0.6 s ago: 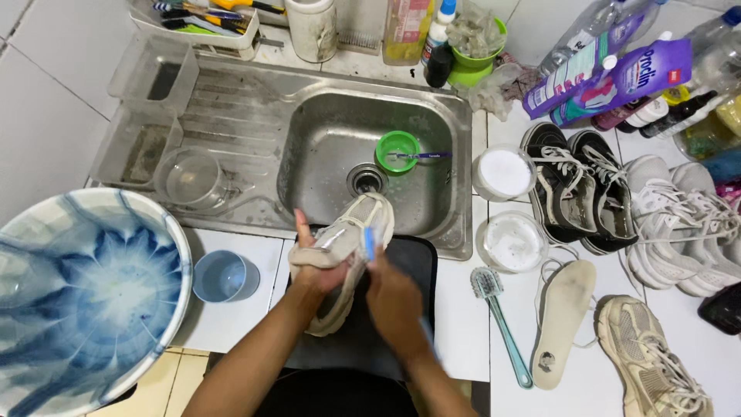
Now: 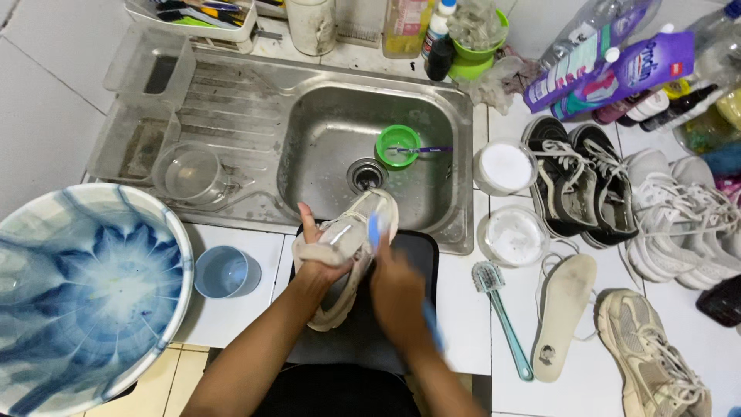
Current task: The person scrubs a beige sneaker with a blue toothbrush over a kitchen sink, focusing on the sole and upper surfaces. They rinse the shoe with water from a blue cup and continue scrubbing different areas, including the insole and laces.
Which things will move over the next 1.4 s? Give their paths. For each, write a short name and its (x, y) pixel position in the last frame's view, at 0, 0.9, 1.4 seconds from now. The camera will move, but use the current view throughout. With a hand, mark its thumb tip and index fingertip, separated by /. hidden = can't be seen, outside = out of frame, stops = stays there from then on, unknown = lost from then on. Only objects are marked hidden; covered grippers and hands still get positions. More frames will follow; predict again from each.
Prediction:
blue scrub brush: (403, 284) (404, 265) (408, 265)
left hand: (293, 199)/(349, 223) (336, 213)/(356, 223) (381, 213)/(372, 216)
right hand: (382, 262)/(383, 239) (387, 253)/(385, 222) (401, 224)/(389, 220)

